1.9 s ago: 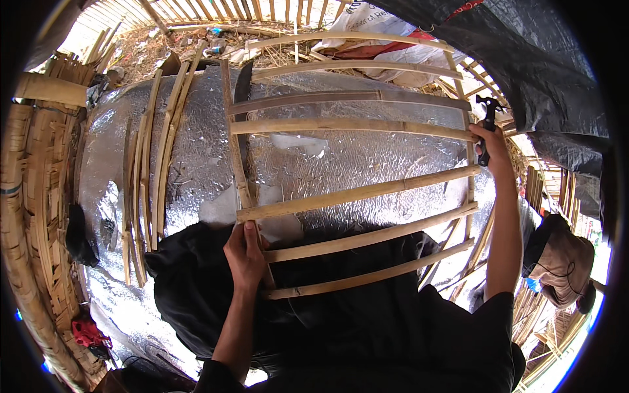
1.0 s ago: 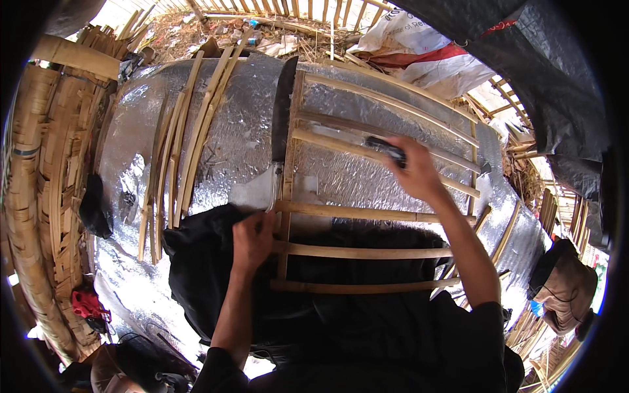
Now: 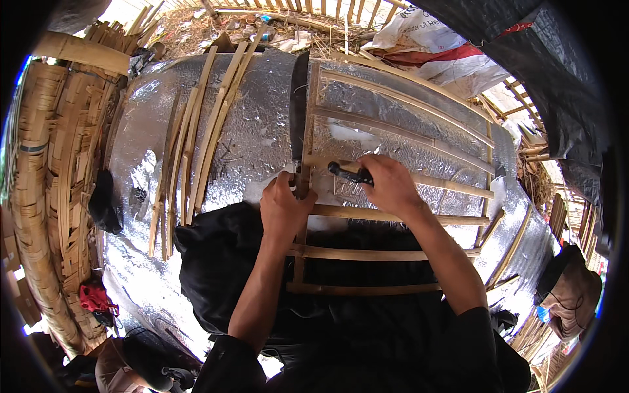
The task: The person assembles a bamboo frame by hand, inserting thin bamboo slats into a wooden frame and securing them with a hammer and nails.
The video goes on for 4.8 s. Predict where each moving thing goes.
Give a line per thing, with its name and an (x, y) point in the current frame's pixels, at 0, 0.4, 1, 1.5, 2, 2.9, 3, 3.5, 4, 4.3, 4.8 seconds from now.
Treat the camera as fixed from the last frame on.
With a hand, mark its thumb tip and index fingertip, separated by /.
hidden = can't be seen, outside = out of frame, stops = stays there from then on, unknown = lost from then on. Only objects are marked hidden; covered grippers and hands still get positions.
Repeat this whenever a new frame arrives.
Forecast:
black claw hammer: (352, 174) (455, 138) (500, 155) (480, 148) (395, 166) (475, 138) (501, 157) (490, 166) stops
wide pale bamboo slat: (411, 178) (399, 176) (403, 169) (390, 171) (392, 177) (395, 174) (402, 175) (394, 176) (393, 175) stops
dark brown bamboo slat: (409, 135) (404, 133) (404, 121) (397, 130) (397, 130) (397, 130) (397, 130) (397, 130) (397, 130) (397, 130) (392, 130)
thin pale bamboo slat: (413, 102) (410, 101) (408, 86) (402, 95) stops
long pale bamboo slat: (418, 80) (418, 80) (409, 59) (406, 72) stops
left hand: (312, 192)/(294, 183) (311, 191)/(294, 181) (304, 186)/(290, 185) (293, 177)/(292, 167) (292, 182)/(293, 163) (304, 173)/(292, 160) (304, 169)/(293, 157) (300, 164)/(292, 156) (302, 162)/(299, 156) (298, 162)/(294, 152) (299, 133)/(293, 120)
right hand: (367, 183)/(363, 164) (449, 146)/(458, 137) (488, 162)/(494, 163) (475, 152)/(482, 146) (390, 173)/(401, 169) (457, 145)/(464, 146) (483, 155)/(487, 157) (479, 166)/(487, 171) (480, 167)/(487, 173) (476, 167)/(484, 173) (476, 168)/(482, 175)

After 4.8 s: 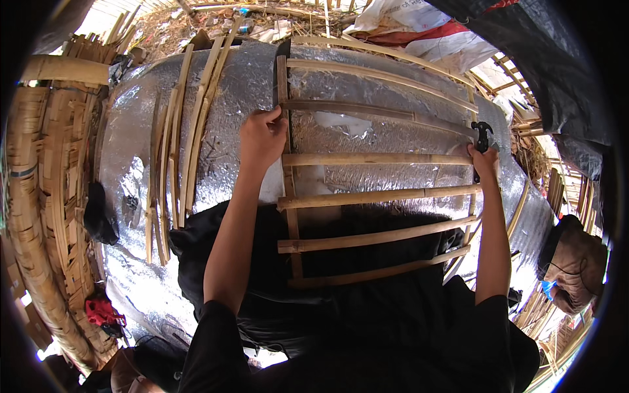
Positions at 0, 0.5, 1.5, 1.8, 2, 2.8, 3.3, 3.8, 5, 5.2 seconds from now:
black claw hammer: (482, 143) (482, 145) (485, 147) (479, 145) (481, 147) (481, 144) (438, 127) (343, 142) (418, 122) (505, 136)
wide pale bamboo slat: (381, 158) (383, 157) (383, 157) (383, 157) (383, 157) (383, 157) (378, 153) (382, 160) (396, 157) (406, 159)
left hand: (285, 122)/(279, 109) (285, 121)/(278, 112) (290, 120)/(283, 110) (287, 120)/(281, 111) (286, 118)/(282, 108) (297, 136)/(280, 110) (299, 177)/(281, 150) (301, 178)/(287, 156) (292, 154)/(284, 152) (292, 154)/(285, 152)
right hand: (471, 147)/(477, 154) (471, 147)/(479, 154) (472, 148)/(480, 154) (469, 147)/(478, 154) (471, 146)/(479, 153) (471, 143)/(479, 150) (433, 129)/(439, 131) (351, 156)/(363, 156) (395, 122)/(406, 125) (480, 132)/(486, 135)

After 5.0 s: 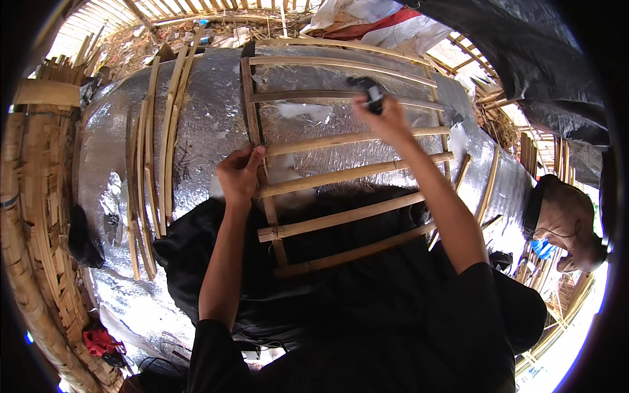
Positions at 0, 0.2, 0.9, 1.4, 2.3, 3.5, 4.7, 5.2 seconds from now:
black claw hammer: (371, 96) (464, 100) (465, 136) (463, 142) (467, 175) stops
right hand: (353, 105)/(365, 107) (439, 104)/(446, 106) (450, 130)/(448, 130) (450, 136)/(452, 140) (466, 141)/(475, 146) (447, 131)/(445, 129) (440, 130)/(451, 132) (414, 123)/(422, 111)

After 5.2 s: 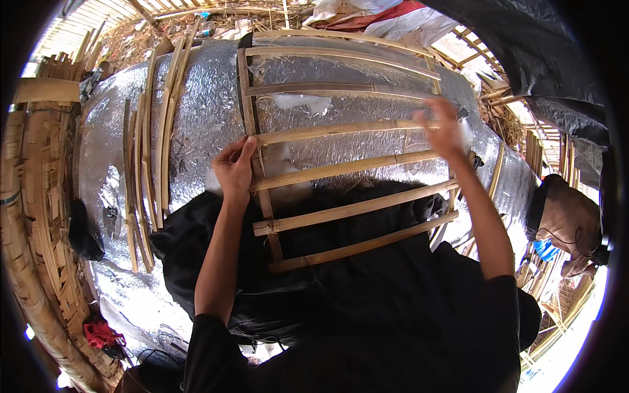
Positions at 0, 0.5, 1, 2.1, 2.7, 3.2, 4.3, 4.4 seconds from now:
dark brown bamboo slat: (349, 87) (349, 87) (349, 87) (349, 87) (349, 87) (349, 87) (334, 94) (332, 93)
thin pale bamboo slat: (347, 54) (347, 54) (347, 54) (347, 54) (347, 54) (347, 54) (330, 52) (328, 51)
left hand: (252, 140)/(251, 141) (253, 140)/(255, 140) (249, 145)/(253, 140) (240, 97)/(232, 96) (241, 92)/(238, 81) (239, 93)/(236, 94) (240, 91)/(239, 82) (241, 91)/(239, 83)
right hand: (419, 116)/(427, 104) (260, 153)/(282, 130) (255, 159)/(279, 140) (387, 76)/(410, 69) (426, 73)/(447, 83) (424, 72)/(447, 81) stops

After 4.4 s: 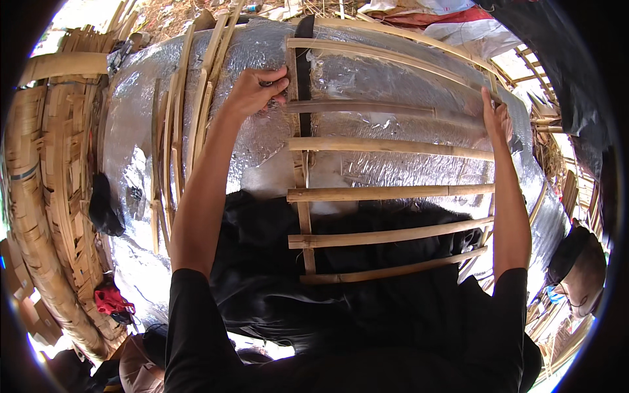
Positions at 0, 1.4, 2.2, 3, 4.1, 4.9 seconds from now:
bamboo ladder-like frame: (395, 193) (409, 193) stops
wide pale bamboo slat: (395, 145) (398, 141) (412, 144) (413, 147) (421, 150) (415, 151)
dark brown bamboo slat: (397, 108) (420, 111) stops
thin pale bamboo slat: (395, 55) (406, 61) (406, 61) (406, 61) (417, 84) (417, 86)
long pale bamboo slat: (403, 31) (403, 31) (403, 31) (403, 31) (403, 31) (413, 49)
left hand: (287, 82)/(286, 72) (275, 108)/(273, 104) (311, 144)/(305, 127) (318, 146)/(307, 128) (323, 140)/(307, 129) (321, 143)/(307, 133)
right hand: (481, 89)/(502, 102) (475, 89)/(498, 85) (405, 141)/(422, 148) (401, 144)/(422, 152) (382, 88)/(385, 75) (382, 51)/(384, 46)

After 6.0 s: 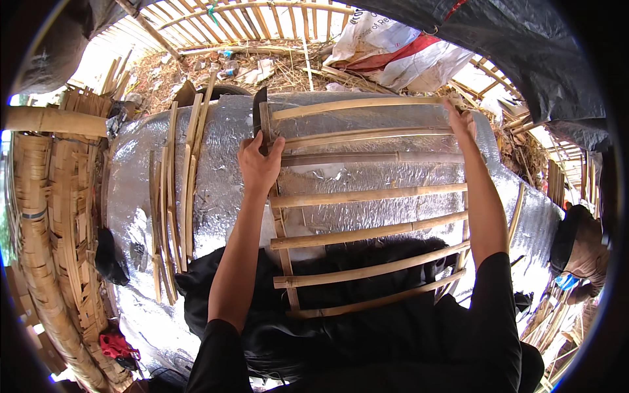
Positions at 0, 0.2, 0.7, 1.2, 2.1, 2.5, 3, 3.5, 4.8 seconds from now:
dark brown bamboo slat: (374, 157) (374, 157) (374, 157) (374, 157) (374, 157) (375, 158) (370, 162) (372, 161) (367, 172)
long pale bamboo slat: (362, 102) (361, 99) (357, 103) (354, 100) (363, 98) (364, 101) (364, 101) (364, 101) (348, 101)
left hand: (282, 140)/(259, 133) (283, 141)/(264, 135) (276, 145)/(269, 141) (281, 143)/(270, 138) (283, 138)/(258, 132) (283, 136)/(259, 131) (284, 137)/(265, 135) stops
right hand: (444, 99)/(462, 110) (446, 95)/(463, 110) (440, 95)/(458, 114) (436, 97)/(454, 116) (453, 99)/(458, 105) (317, 171)/(321, 153) (314, 172)/(313, 162) (325, 158)/(332, 140) (423, 104)/(447, 113)

